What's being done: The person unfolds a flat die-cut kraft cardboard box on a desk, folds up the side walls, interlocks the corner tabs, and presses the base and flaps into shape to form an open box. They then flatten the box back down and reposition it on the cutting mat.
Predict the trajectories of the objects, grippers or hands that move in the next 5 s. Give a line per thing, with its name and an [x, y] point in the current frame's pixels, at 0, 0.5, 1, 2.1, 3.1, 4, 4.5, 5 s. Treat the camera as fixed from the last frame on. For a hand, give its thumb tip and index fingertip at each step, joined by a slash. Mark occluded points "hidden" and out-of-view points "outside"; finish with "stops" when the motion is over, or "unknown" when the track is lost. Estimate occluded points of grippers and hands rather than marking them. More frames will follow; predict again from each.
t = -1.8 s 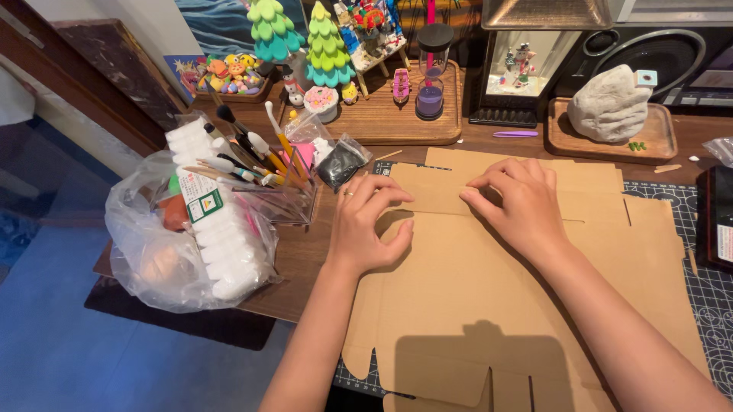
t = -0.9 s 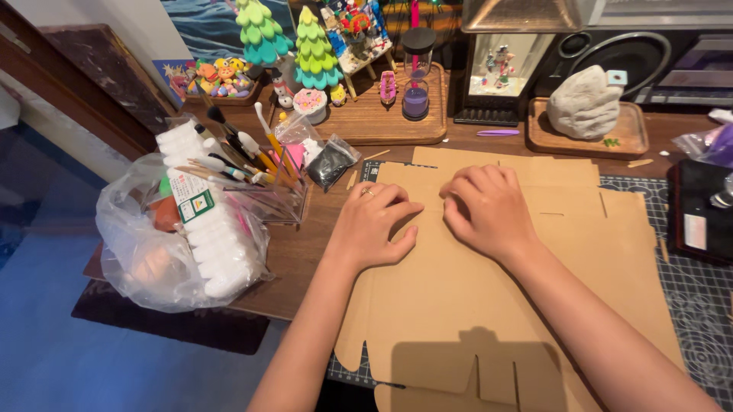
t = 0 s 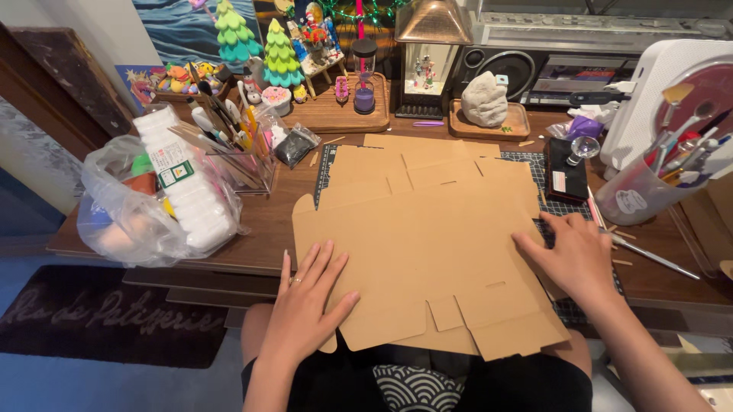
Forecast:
left hand: [354, 295]/[343, 253] [405, 277]/[390, 230] [440, 267]/[425, 218] [439, 266]/[422, 216] [393, 265]/[395, 231] [400, 265]/[413, 230] [397, 269]/[415, 242] [396, 267]/[402, 238]
right hand: [518, 241]/[542, 216] [502, 243]/[524, 225] [491, 209]/[509, 213] [491, 208]/[503, 209] [507, 216]/[501, 205] [513, 199]/[503, 186] [506, 238]/[518, 206] [507, 238]/[521, 212]

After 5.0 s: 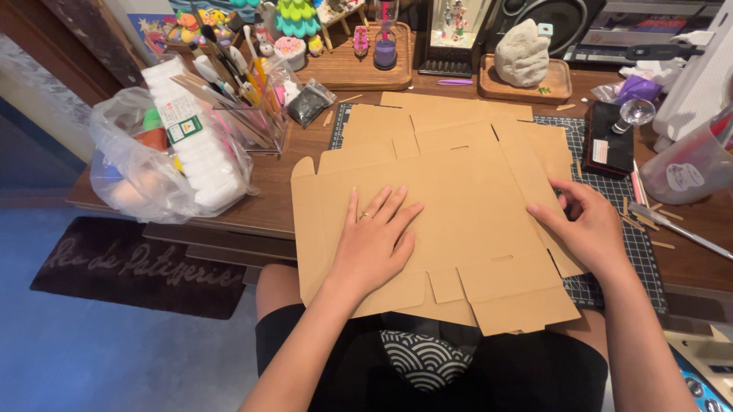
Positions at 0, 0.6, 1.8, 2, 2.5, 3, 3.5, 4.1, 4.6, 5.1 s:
die-cut kraft cardboard box blank: [433, 217] [436, 212] [436, 209] [435, 204] [433, 208] [437, 206] [437, 205] [430, 200] stops
left hand: [409, 236]/[418, 207] [327, 244]/[308, 206] [386, 245]/[389, 207] [440, 259]/[439, 209] [439, 259]/[437, 212] [435, 258]/[412, 207] [415, 247]/[410, 201] [313, 187]/[302, 153] [400, 177]/[412, 137] [378, 187]/[390, 166]
right hand: [532, 212]/[549, 184] [536, 212]/[553, 185] [535, 213]/[553, 187] [544, 206]/[556, 176] [508, 206]/[504, 155] [591, 201]/[579, 170] [495, 231]/[487, 197] [417, 221]/[423, 187] stops

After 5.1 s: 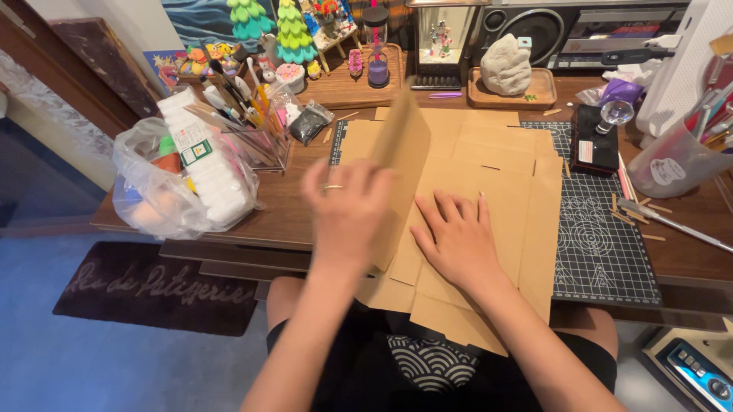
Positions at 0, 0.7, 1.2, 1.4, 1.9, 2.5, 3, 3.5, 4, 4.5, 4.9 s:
left hand: [377, 197]/[387, 177] [407, 232]/[398, 202] [403, 228]/[400, 201] [391, 224]/[390, 203] [369, 229]/[367, 217] [369, 231]/[365, 219] [366, 230]/[362, 217] [365, 244]/[365, 225] [348, 272]/[366, 250] [366, 276]/[369, 254] [373, 277]/[379, 252]
right hand: [417, 230]/[423, 197] [414, 224]/[425, 193] [441, 232]/[443, 195] [483, 251]/[482, 215] [491, 259]/[490, 221] [491, 258]/[491, 222] [472, 299]/[470, 272] [461, 353]/[452, 271] [487, 300]/[460, 269] [470, 324]/[465, 273] [460, 322]/[449, 279]

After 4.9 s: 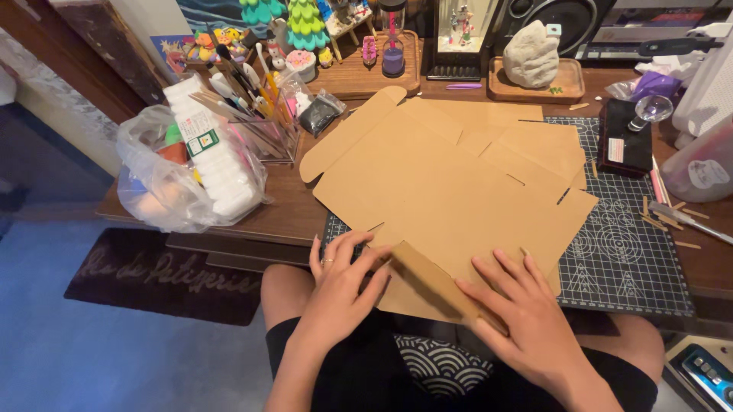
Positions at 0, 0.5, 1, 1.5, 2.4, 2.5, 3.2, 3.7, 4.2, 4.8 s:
die-cut kraft cardboard box blank: [444, 195] [439, 203] [441, 176] stops
purple sand hourglass: [393, 40] [393, 40] [393, 40] [393, 40] [393, 40] [393, 40] [389, 48] [362, 33] [375, 42] [378, 48]
left hand: [382, 275]/[389, 249] [395, 121]/[393, 99] [384, 86]/[366, 78] [376, 81]/[356, 72] [401, 90]/[374, 58] [397, 84]/[360, 47] [398, 93]/[371, 62] [346, 51]/[322, 25] [387, 12]/[347, 15] [352, 22]/[353, 40]
right hand: [471, 324]/[460, 279] [436, 208]/[452, 211] [428, 185]/[444, 207] [427, 184]/[444, 208] [430, 181]/[438, 206] [431, 181]/[437, 206] [427, 180]/[432, 203] [423, 178]/[427, 199] stops

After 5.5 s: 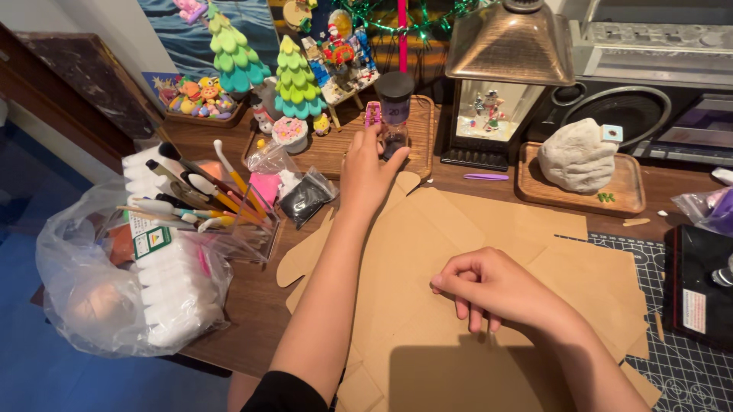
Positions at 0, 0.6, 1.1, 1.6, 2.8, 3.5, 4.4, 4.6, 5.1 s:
die-cut kraft cardboard box blank: [447, 315] [447, 315] [451, 317] [459, 318] [451, 386] [449, 360] [447, 372] [447, 381] [446, 374]
left hand: [405, 153]/[382, 128] [407, 151]/[391, 124] [413, 226]/[411, 213] [438, 282]/[420, 232] outside/[408, 386] outside/[420, 386] outside/[416, 386] [378, 409]/[381, 367] [371, 389]/[371, 354]
right hand: [437, 282]/[442, 300] [441, 277]/[445, 295] [453, 249]/[453, 261] [477, 283]/[478, 250] outside/[494, 400] [541, 399]/[543, 367] outside outside outside

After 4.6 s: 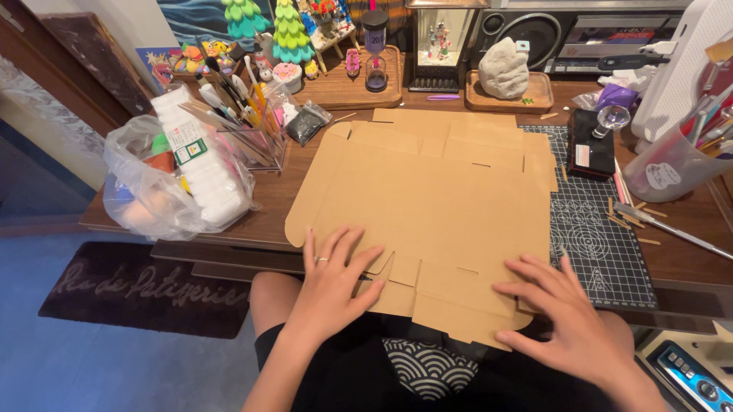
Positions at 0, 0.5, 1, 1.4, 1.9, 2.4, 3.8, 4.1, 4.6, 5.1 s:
die-cut kraft cardboard box blank: [426, 208] [426, 207] [423, 204] [424, 200] [432, 195] [439, 190] [455, 211] [439, 193] stops
left hand: [379, 283]/[378, 251] [371, 272]/[369, 246] [367, 268]/[360, 248] [365, 249]/[343, 217] [365, 207]/[312, 177] [386, 237]/[410, 227] [437, 266]/[453, 244] [366, 212]/[346, 216] [356, 267]/[375, 238] [379, 256]/[383, 224]
right hand: [503, 334]/[497, 287] [546, 299]/[531, 280] [521, 293]/[516, 280] [511, 294]/[506, 278] [491, 299]/[486, 269] [487, 292]/[470, 256] [474, 289]/[487, 276] [490, 288]/[487, 258] [490, 286]/[497, 266] [502, 288]/[501, 258]

